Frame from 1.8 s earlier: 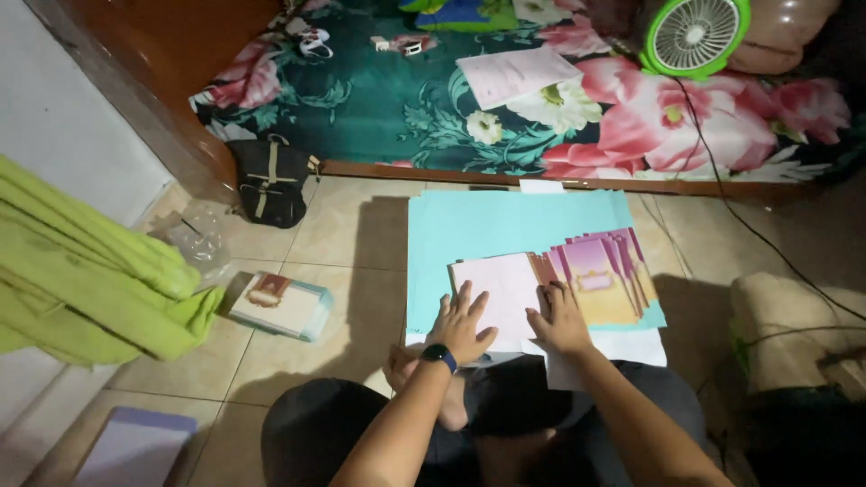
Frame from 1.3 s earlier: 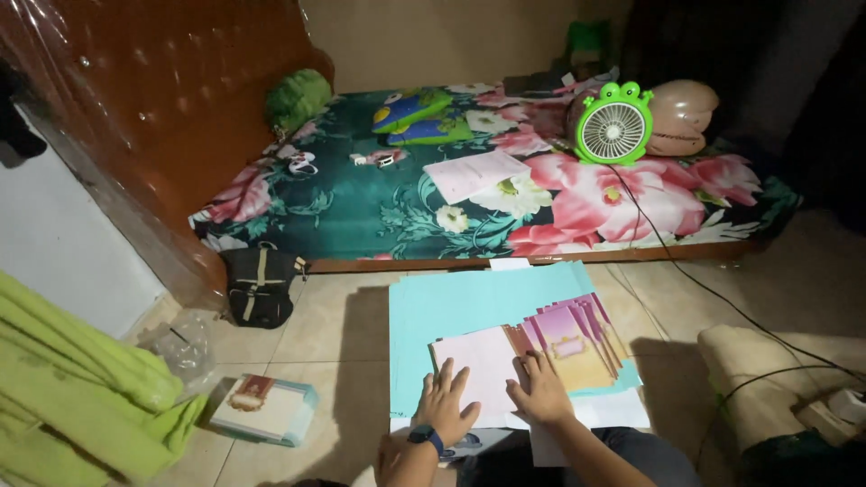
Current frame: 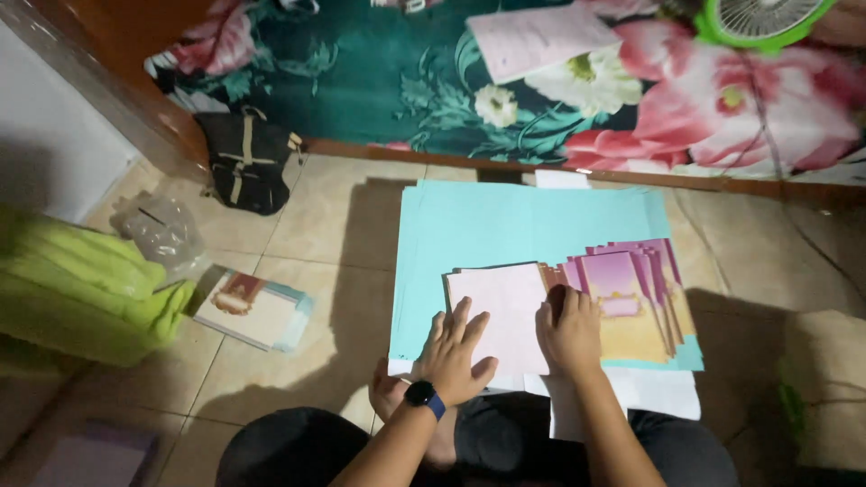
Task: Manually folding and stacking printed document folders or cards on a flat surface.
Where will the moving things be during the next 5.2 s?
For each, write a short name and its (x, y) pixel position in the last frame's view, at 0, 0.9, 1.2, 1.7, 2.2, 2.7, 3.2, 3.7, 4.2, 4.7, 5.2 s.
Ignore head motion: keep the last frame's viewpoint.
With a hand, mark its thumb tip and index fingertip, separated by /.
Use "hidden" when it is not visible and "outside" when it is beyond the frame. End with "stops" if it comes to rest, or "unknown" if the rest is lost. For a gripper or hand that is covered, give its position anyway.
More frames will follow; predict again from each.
purple and gold printed card: (503, 317) (497, 312) (499, 311) (501, 310) (472, 309) (470, 316) (471, 318) (472, 324) (622, 295) (613, 298) (613, 298)
purple and gold printed card: hidden hidden hidden hidden (558, 308) (558, 308) (558, 308) (558, 308) (558, 308) (542, 323) (539, 320)
left hand: (494, 360)/(485, 313) (469, 333)/(460, 297) (467, 333)/(462, 299) (463, 337)/(465, 310) (473, 346)/(456, 305) (481, 306)/(484, 280) (473, 310)/(475, 281) (471, 312)/(469, 281) (488, 319)/(497, 301) (495, 333)/(495, 304) (494, 328)/(496, 304)
right hand: (547, 307)/(562, 292) (533, 324)/(554, 303) (531, 326)/(546, 299) (556, 311)/(555, 300) (481, 344)/(482, 319) (498, 344)/(485, 325) (487, 329)/(491, 289) (481, 351)/(499, 324) (650, 307)/(654, 305) (546, 337)/(547, 314) (535, 320)/(543, 316)

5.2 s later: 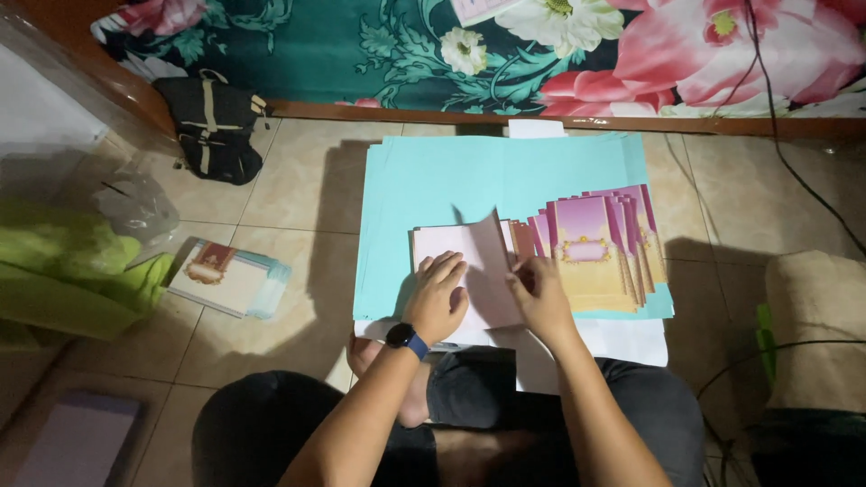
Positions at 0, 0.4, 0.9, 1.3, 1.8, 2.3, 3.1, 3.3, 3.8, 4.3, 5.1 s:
purple and gold printed card: (474, 273) (434, 281) (437, 277) (438, 279) (461, 265) (599, 244) (597, 258) stops
purple and gold printed card: hidden (486, 262) (486, 262) (486, 262) (486, 262) (486, 262) (468, 265) (468, 269) (427, 276) (432, 284) (425, 280)
left hand: (464, 288)/(466, 263) (437, 258)/(415, 217) (441, 273)/(445, 244) (442, 276)/(444, 241) (442, 269)/(417, 230) (470, 331)/(451, 278) (464, 309)/(467, 288) (466, 318)/(465, 293) (451, 275)/(453, 253) (441, 280)/(444, 248) (443, 276)/(434, 239)
right hand: (506, 277)/(515, 273) (448, 330)/(452, 299) (448, 260)/(457, 226) (460, 339)/(475, 317) (486, 298)/(488, 286) (596, 255)/(618, 233) (527, 247)/(529, 263) (539, 231)/(511, 270) (459, 320)/(455, 290) (449, 269)/(449, 231) (458, 326)/(469, 288)

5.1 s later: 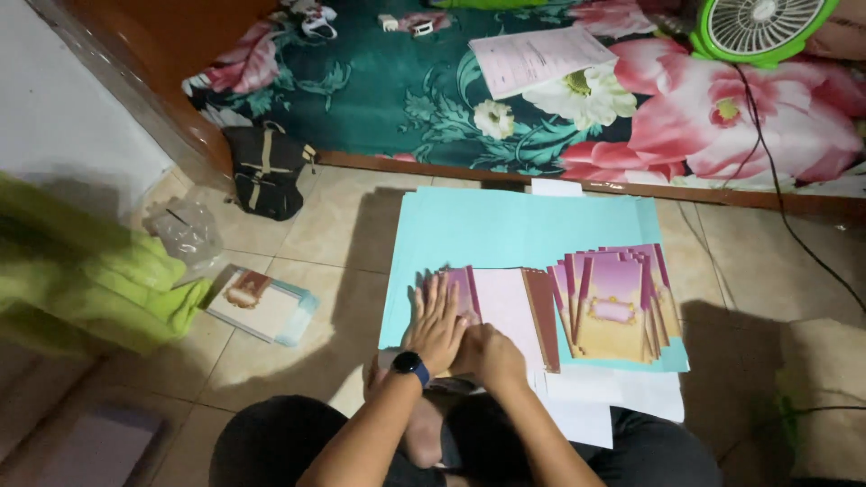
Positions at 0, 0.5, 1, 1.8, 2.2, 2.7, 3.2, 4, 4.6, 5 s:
purple and gold printed card: (447, 321) (602, 302) (584, 296) (580, 303) stops
purple and gold printed card: (506, 306) (506, 306) (506, 306) (489, 308) (481, 311) (475, 317) (467, 313) (447, 325) stops
left hand: (463, 318)/(456, 284) (476, 346)/(465, 301) (497, 366)/(491, 325) (489, 360)/(489, 326) (468, 364)/(466, 343) (439, 327)/(443, 303) (477, 335)/(474, 318) (464, 315)/(472, 293) (464, 318)/(467, 287) (461, 314)/(457, 282)
right hand: (474, 370)/(486, 333) (625, 316)/(636, 325) (570, 309)/(581, 312) (508, 339)/(532, 312) (499, 302)/(497, 313) (494, 327)/(504, 305) (496, 305)/(479, 318) (456, 380)/(465, 341) (481, 343)/(471, 301) (486, 372)/(485, 357)

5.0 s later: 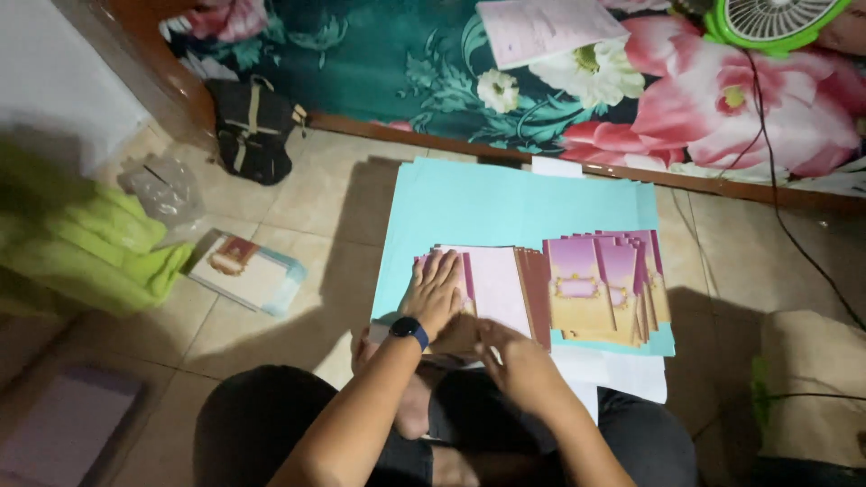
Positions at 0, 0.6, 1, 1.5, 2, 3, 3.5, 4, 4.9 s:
purple and gold printed card: (444, 303) (447, 314) (539, 282) (598, 289) stops
purple and gold printed card: (498, 287) (498, 287) (498, 287) (498, 287) (490, 282) (485, 277) (453, 289) (442, 291) (448, 302)
left hand: (457, 289)/(456, 257) (423, 269)/(431, 259) (484, 272)/(473, 238) (488, 317)/(481, 277) (486, 355)/(470, 293) (479, 330)/(470, 312) (419, 291)/(418, 270) (461, 291)/(457, 261) (456, 292)/(454, 257)
right hand: (482, 348)/(481, 333) (480, 311)/(486, 302) (566, 296)/(570, 292) (542, 304)/(547, 293) (521, 313)/(531, 293) (514, 306)/(514, 291) (458, 354)/(472, 307) (475, 354)/(470, 309) (483, 343)/(485, 314)

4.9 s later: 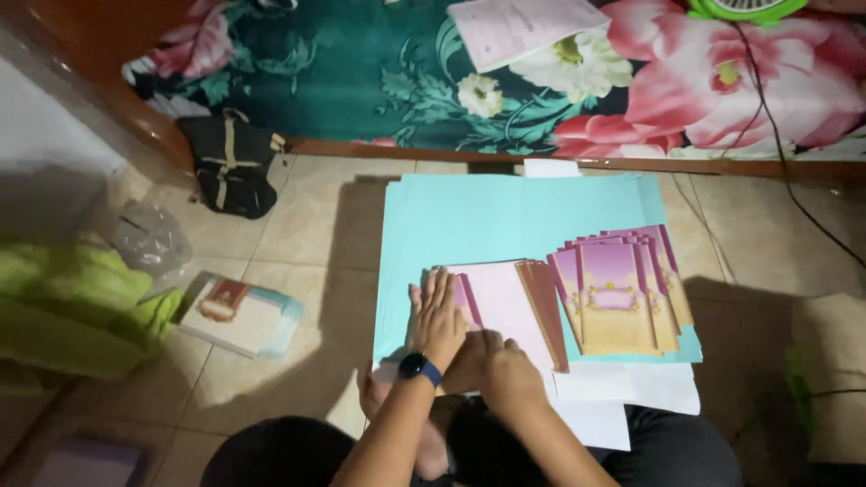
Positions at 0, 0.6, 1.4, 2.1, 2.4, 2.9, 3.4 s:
purple and gold printed card: (449, 331) (500, 308) (598, 291) stops
purple and gold printed card: (498, 303) (498, 303) (498, 303) (481, 310) (491, 308) (454, 326) (461, 330)
left hand: (456, 313)/(451, 276) (450, 304)/(440, 274) (489, 343)/(471, 295) (494, 358)/(481, 319) (486, 344)/(481, 320) (469, 313)/(464, 281) (465, 317)/(464, 283)
right hand: (491, 366)/(490, 334) (525, 316)/(527, 298) (540, 328)/(550, 316) (545, 311)/(543, 324) (531, 320)/(523, 306) (483, 369)/(484, 326) (478, 324)/(470, 282)

